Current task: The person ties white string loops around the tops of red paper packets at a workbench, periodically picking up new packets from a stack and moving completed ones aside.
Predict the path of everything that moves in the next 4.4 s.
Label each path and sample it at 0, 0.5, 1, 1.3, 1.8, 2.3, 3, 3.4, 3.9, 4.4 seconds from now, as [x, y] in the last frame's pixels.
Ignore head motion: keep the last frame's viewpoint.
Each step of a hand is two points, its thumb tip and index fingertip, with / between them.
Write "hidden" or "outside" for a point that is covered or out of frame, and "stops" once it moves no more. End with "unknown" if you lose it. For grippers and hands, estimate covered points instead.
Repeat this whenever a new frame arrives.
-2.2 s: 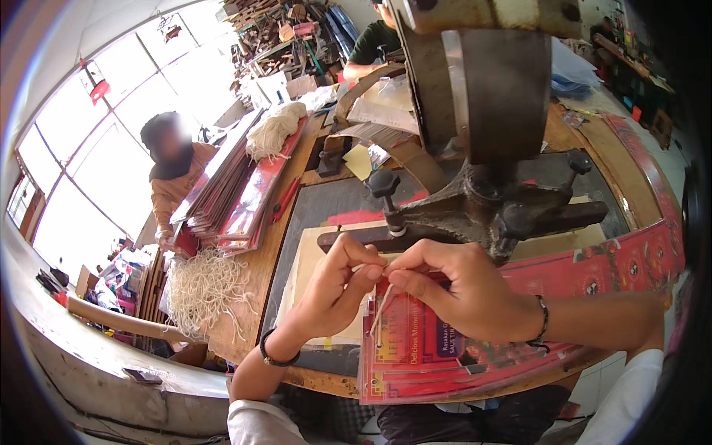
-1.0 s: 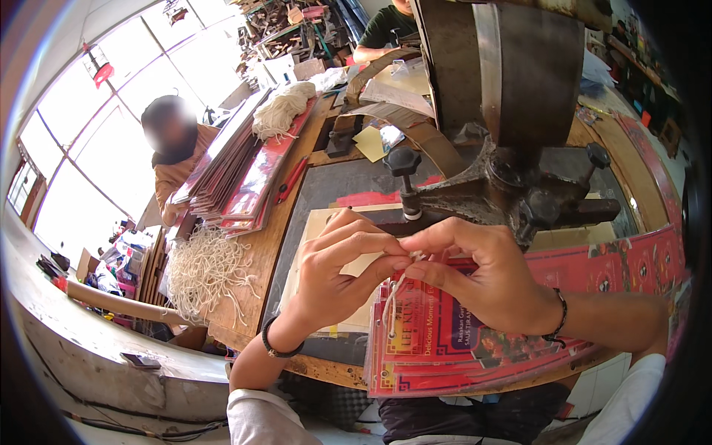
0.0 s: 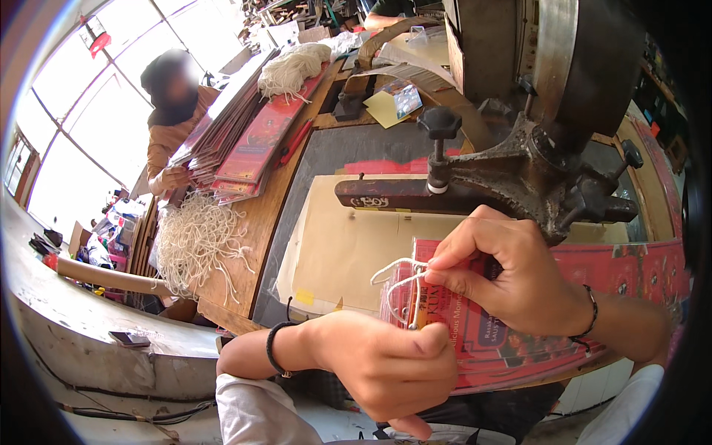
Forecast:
white string loop: [405, 274] [408, 302] [411, 298] [412, 293] [410, 293] [409, 293] [423, 262] [433, 247] [429, 258] [404, 290]
left hand: [434, 426]/[423, 363] [430, 423]/[420, 357] [426, 405]/[411, 349] [428, 390]/[406, 345] [430, 375]/[402, 342] [434, 371]/[405, 341] [442, 282]/[430, 256] [426, 256]/[412, 258] [422, 267]/[403, 271] [429, 266]/[417, 269]
right hand: [437, 281]/[444, 268] [440, 308]/[438, 295] [437, 322]/[440, 301] [438, 323]/[435, 300] [436, 319]/[435, 297] [439, 312]/[439, 295] [449, 260]/[456, 241] [455, 251]/[449, 228] [434, 277]/[430, 239] [443, 265]/[446, 258]

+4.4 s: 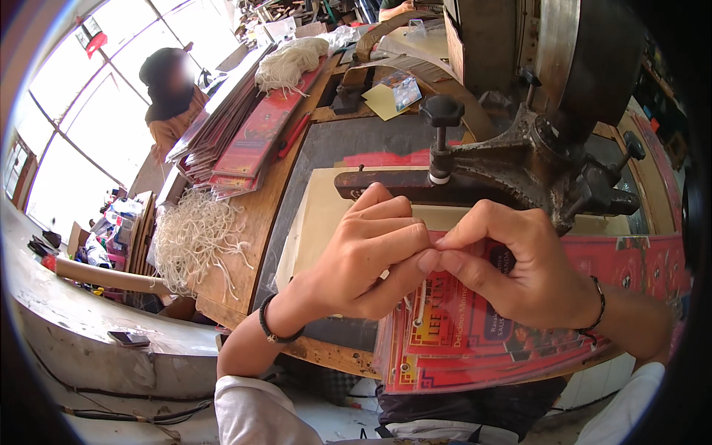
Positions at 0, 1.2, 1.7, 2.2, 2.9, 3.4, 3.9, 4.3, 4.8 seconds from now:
white string loop: [407, 285] [432, 251] [428, 252] [429, 256] [421, 267] [416, 262] [409, 263] [411, 266] [435, 277]
left hand: [432, 260]/[420, 263] [422, 258]/[418, 264] [418, 255]/[418, 258] [415, 261]/[409, 265] [427, 247]/[431, 265] [419, 273]/[409, 278] [402, 295]/[406, 267] [381, 267]/[388, 246] [410, 312]/[408, 289]
right hand: [447, 258]/[450, 252] [448, 260]/[444, 236] [448, 256]/[441, 230] [451, 265]/[440, 240] [449, 253]/[455, 240] [446, 269]/[457, 253] [448, 268]/[459, 252] [453, 266]/[464, 249] [480, 251]/[482, 231]

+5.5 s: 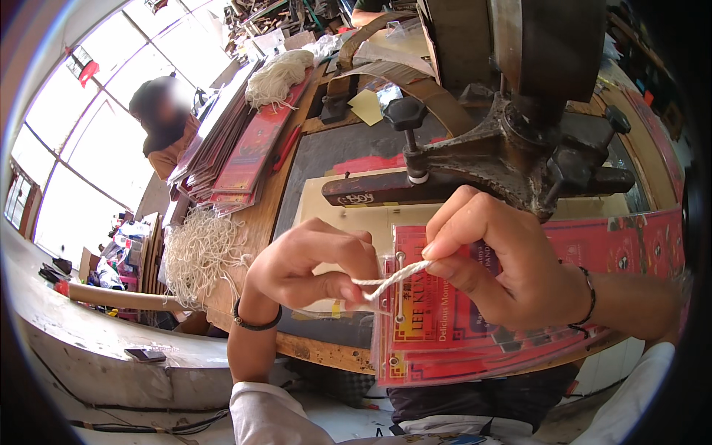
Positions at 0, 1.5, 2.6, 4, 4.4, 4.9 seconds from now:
white string loop: [392, 279] [402, 249] [419, 242] [400, 234] [398, 232] [408, 236]
left hand: [349, 297]/[354, 287] [387, 256]/[397, 242] [402, 255]/[410, 238] [402, 233]/[402, 223] [403, 233]/[403, 222] [406, 245]/[412, 226]
right hand: [430, 273]/[435, 258] [434, 239]/[438, 226] [437, 217]/[440, 207] [423, 253]/[424, 229] [428, 246]/[426, 229] [425, 250]/[431, 227]

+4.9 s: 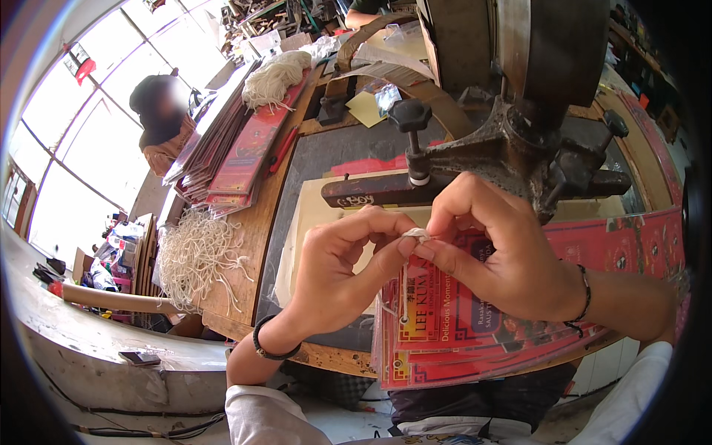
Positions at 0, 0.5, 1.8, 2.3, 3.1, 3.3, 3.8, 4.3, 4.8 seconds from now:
white string loop: [412, 238] [412, 252] [406, 245] [407, 240] [412, 243] [418, 232] [424, 245] [429, 246] [423, 262]
left hand: [409, 247]/[415, 228] [415, 259]/[418, 244] [399, 241]/[406, 224] [401, 240]/[412, 219] [403, 244]/[399, 218] [409, 255]/[415, 214] [410, 254]/[411, 234] [410, 263]/[414, 242] [404, 263]/[419, 233]
right hand: [428, 251]/[435, 229] [422, 269]/[426, 229] [429, 257]/[432, 248] [431, 253]/[429, 242] [424, 253]/[430, 232] [428, 250]/[435, 230] [433, 248]/[440, 230] [438, 249]/[444, 231] [434, 261]/[438, 244]

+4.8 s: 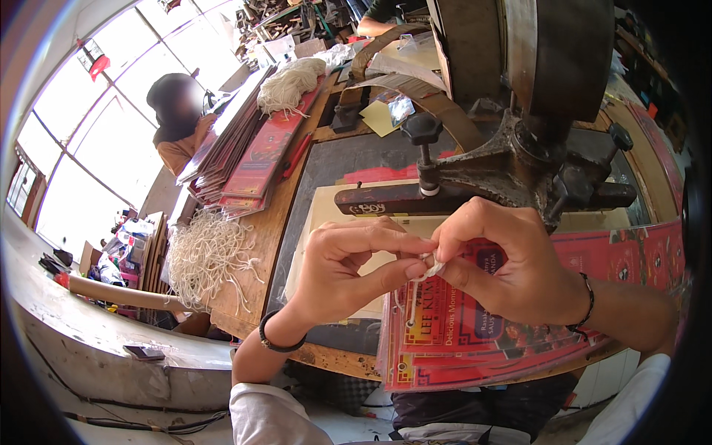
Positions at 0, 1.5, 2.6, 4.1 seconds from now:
white string loop: [429, 269] [415, 264] [415, 273] [411, 276]
left hand: [411, 270]/[426, 241] [400, 242]/[395, 229] [411, 253]/[408, 233] [403, 248]/[393, 236]
right hand: [440, 269]/[444, 252] [430, 261]/[432, 238] [429, 260]/[432, 248] [424, 259]/[423, 249]

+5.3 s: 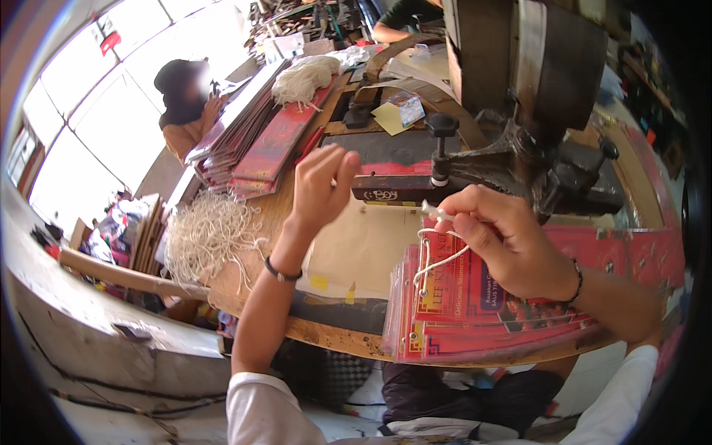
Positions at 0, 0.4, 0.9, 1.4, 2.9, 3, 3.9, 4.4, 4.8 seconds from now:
white string loop: [436, 243] [418, 280] [415, 281] [410, 297] stops
left hand: [356, 155]/[350, 171] [337, 161]/[335, 155] [344, 174]/[346, 163] [345, 176]/[348, 164] [329, 177]/[336, 161] [327, 177]/[335, 161] [326, 177]/[327, 162] [327, 174]/[328, 163] [314, 165]/[320, 158]
right hand: [451, 227]/[437, 222] [435, 284]/[427, 270] [434, 287]/[423, 276] [429, 307]/[413, 299] [431, 314]/[423, 294] [430, 313]/[420, 296] [430, 315]/[422, 295] [428, 308]/[416, 297] [430, 308]/[417, 298]

